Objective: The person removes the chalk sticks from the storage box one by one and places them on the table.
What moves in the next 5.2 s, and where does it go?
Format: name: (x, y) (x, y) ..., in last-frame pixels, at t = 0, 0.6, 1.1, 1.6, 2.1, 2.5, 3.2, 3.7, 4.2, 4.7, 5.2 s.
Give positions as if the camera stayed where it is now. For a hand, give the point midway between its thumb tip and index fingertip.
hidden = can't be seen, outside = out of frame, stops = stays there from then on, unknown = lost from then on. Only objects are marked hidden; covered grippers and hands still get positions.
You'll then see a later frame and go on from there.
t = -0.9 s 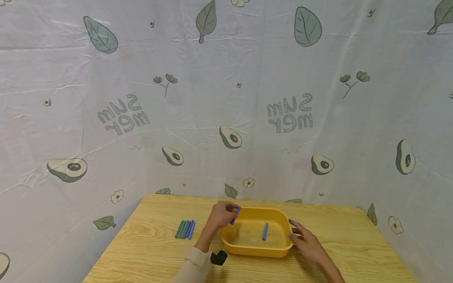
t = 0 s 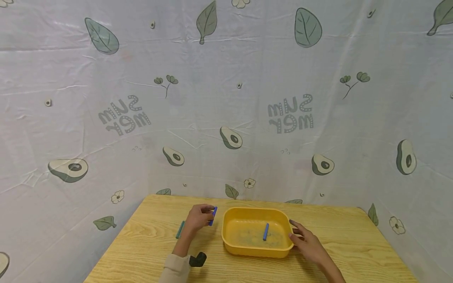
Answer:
blue chalk stick: (213, 216) (191, 218) (181, 220) (177, 225) (177, 229) stops
left hand: (219, 213) (195, 216) (185, 218) (182, 222) (181, 222) (182, 221) (193, 216) (212, 210) (229, 209) (244, 207) (258, 211)

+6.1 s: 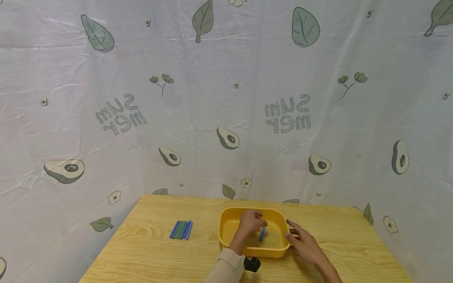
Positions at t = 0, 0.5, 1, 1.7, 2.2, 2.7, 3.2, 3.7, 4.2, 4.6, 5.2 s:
light blue chalk stick: (263, 232) (263, 232) (265, 229) (265, 229) (266, 230) (260, 229) (253, 223) (241, 218) (226, 214) (215, 213) (203, 215)
left hand: (269, 220) (271, 225) (270, 223) (270, 224) (272, 226) (266, 223) (260, 218) (248, 213) (232, 209) (222, 209) (209, 210)

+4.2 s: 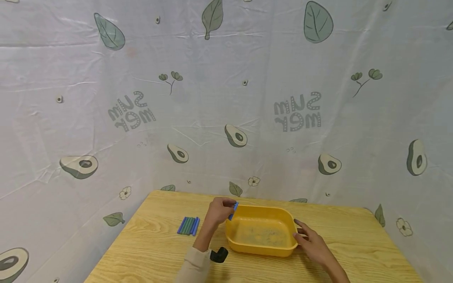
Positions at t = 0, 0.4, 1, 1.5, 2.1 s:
light blue chalk stick: (233, 211) (223, 210) (210, 212) (194, 213) (181, 219)
left hand: (240, 207) (229, 206) (216, 208) (198, 210) (186, 214)

